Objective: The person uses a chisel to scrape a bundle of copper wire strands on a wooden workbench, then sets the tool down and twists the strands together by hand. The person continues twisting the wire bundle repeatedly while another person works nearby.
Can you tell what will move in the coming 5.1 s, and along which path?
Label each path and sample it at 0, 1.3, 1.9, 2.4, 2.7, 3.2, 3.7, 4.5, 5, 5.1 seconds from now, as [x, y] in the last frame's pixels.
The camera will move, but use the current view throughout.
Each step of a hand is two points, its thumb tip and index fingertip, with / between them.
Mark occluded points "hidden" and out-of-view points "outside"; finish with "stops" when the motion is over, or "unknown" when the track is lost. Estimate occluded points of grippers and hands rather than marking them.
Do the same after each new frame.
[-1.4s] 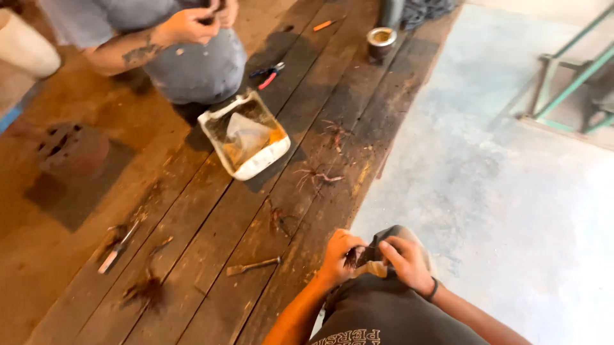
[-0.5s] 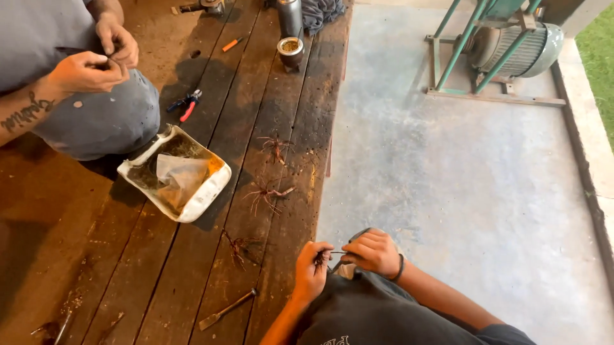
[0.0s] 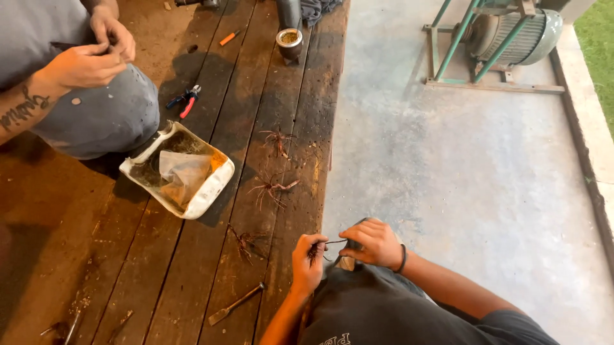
copper wire bundle: [319, 248] [304, 242] [303, 247] [305, 245] [318, 246] [318, 244] [308, 246] [305, 253] stops
left hand: [321, 240]/[327, 238] [310, 237]/[313, 236] [302, 239]/[307, 239] [302, 244]/[309, 239] [322, 245]/[325, 243] [321, 248]/[321, 247] [321, 250]/[314, 250] [312, 250]/[311, 247] [312, 253]/[308, 252] [316, 253]/[312, 253]
right hand: [341, 250]/[340, 232] [327, 263]/[328, 265] [315, 257]/[321, 256] [323, 252]/[327, 260] [320, 245]/[318, 240] [322, 240]/[325, 240] [315, 246]/[316, 242] [311, 246]/[314, 243] [321, 240]/[320, 236] [320, 243]/[318, 239]

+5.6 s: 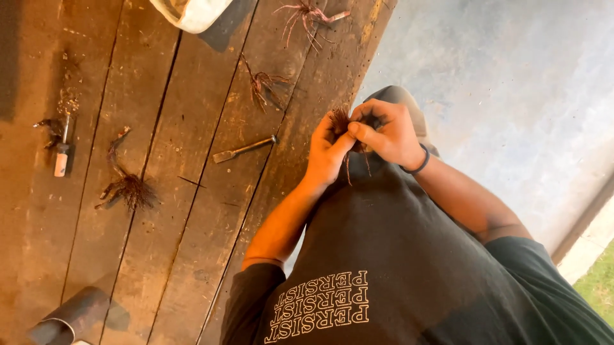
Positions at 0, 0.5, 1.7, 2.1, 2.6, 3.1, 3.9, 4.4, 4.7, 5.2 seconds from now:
copper wire bundle: [346, 127] [342, 129] [332, 123] [339, 123] [342, 123] [342, 129] [340, 134] [340, 149] [339, 146] [341, 128]
left hand: [354, 132]/[352, 125] [353, 136]/[352, 126] [336, 122]/[333, 116] [347, 123]/[345, 116] [352, 124]/[349, 123] [351, 126]/[347, 124] [354, 133]/[349, 122] [354, 150]/[351, 142] [352, 153]/[350, 143] [352, 130]/[355, 121]
right hand: [351, 123]/[353, 120] [351, 122]/[350, 124] [351, 118]/[358, 106] [360, 124]/[360, 106] [360, 116]/[360, 101] [355, 120]/[363, 115] [352, 136]/[352, 129] [353, 158]/[353, 153] [353, 156]/[353, 150] [362, 116]/[361, 128]

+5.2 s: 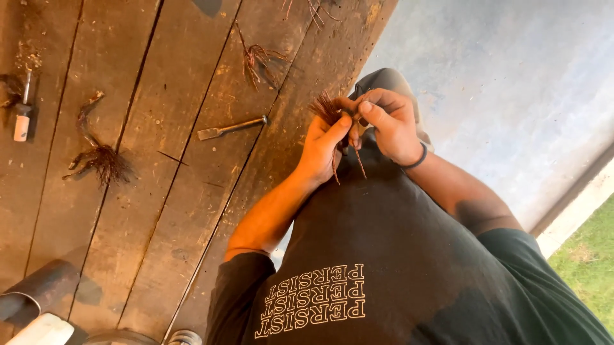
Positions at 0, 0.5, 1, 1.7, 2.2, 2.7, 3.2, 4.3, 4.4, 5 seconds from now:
copper wire bundle: [339, 115] [339, 119] [332, 119] [339, 114] [337, 111] [333, 107] [336, 104] [337, 111] [338, 108] [330, 105]
left hand: [350, 118]/[354, 109] [353, 121]/[353, 100] [343, 117]/[346, 114] [348, 116]/[346, 108] [346, 110]/[346, 105] [341, 109]/[343, 101] [344, 110]/[343, 100] [347, 117]/[346, 109] [348, 117]/[346, 110] [337, 106]/[332, 101]
right hand: [362, 104]/[360, 116] [356, 116]/[356, 111] [368, 115]/[357, 117] [355, 116]/[357, 106] [357, 99]/[357, 97] [358, 103]/[353, 82] [369, 91]/[364, 86] [350, 102]/[350, 101] [350, 102]/[350, 102] [352, 100]/[354, 96]

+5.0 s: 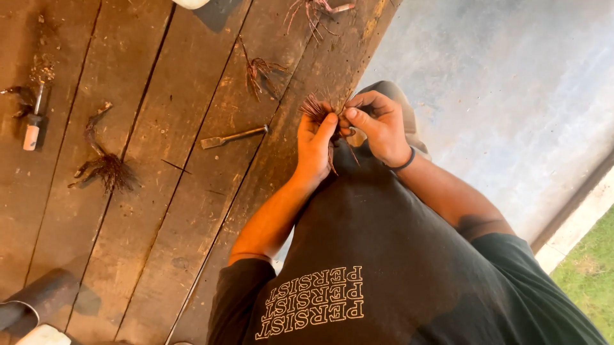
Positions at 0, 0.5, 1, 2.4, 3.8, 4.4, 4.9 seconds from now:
copper wire bundle: [329, 116] [329, 117] [332, 121] [335, 119] [346, 137] [357, 138] [360, 136]
left hand: [336, 116]/[331, 112] [337, 119]/[332, 114] [344, 122]/[340, 117] [344, 126]/[345, 122] [340, 131]/[348, 126] [356, 134]/[365, 128] [358, 134]/[367, 129]
right hand: [350, 111]/[352, 107] [358, 116]/[358, 116] [352, 116]/[360, 100] [350, 110]/[354, 111] [358, 141]/[356, 127] [378, 132]/[373, 126] [377, 139]/[381, 121]

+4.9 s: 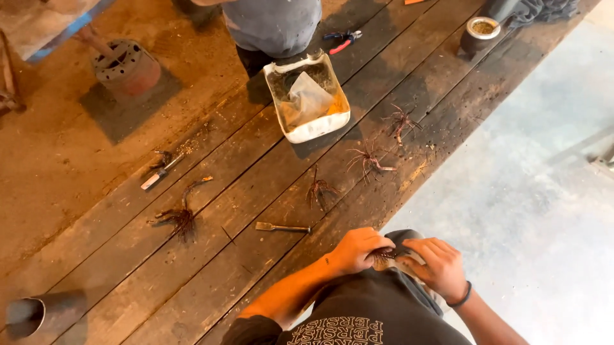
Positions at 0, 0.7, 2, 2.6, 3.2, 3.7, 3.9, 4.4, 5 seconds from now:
copper wire bundle: [386, 254] [378, 254] [374, 238] stops
left hand: [384, 251]/[393, 248] [379, 245]/[389, 246] [384, 244]/[382, 238] [376, 244]/[375, 240] stops
right hand: [400, 261]/[405, 248] [398, 249]/[401, 263] [384, 235]/[386, 238] [381, 234]/[384, 240] [381, 233]/[379, 237] [383, 234]/[385, 231] [389, 237]/[391, 235] [378, 235]/[377, 233] [400, 235]/[389, 236]

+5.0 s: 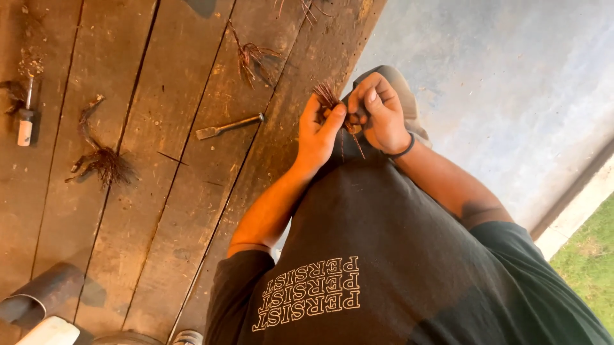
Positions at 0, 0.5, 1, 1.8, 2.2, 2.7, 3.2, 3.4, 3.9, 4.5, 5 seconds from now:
copper wire bundle: [335, 103] [337, 107] [339, 108] [336, 104] [339, 108] [334, 105] [330, 106] [332, 108] [318, 108] [374, 125] [356, 114]
left hand: [343, 110]/[339, 105] [347, 112]/[345, 111] [346, 112]/[345, 110] [347, 108]/[344, 109] [346, 113]/[345, 113] [342, 108]/[340, 105] [332, 107]/[333, 103] [338, 110]/[336, 108] [331, 111]/[331, 106] [372, 132]/[373, 123] [358, 123]/[353, 126]
right hand: [373, 91]/[359, 94] [345, 104]/[347, 99] [348, 98]/[349, 101] [341, 108]/[345, 95] [348, 100]/[353, 101] [343, 95]/[344, 94] [343, 101]/[342, 101] [346, 100]/[344, 100] [369, 92]/[371, 84] [379, 129]/[384, 126] [379, 127]/[383, 123]

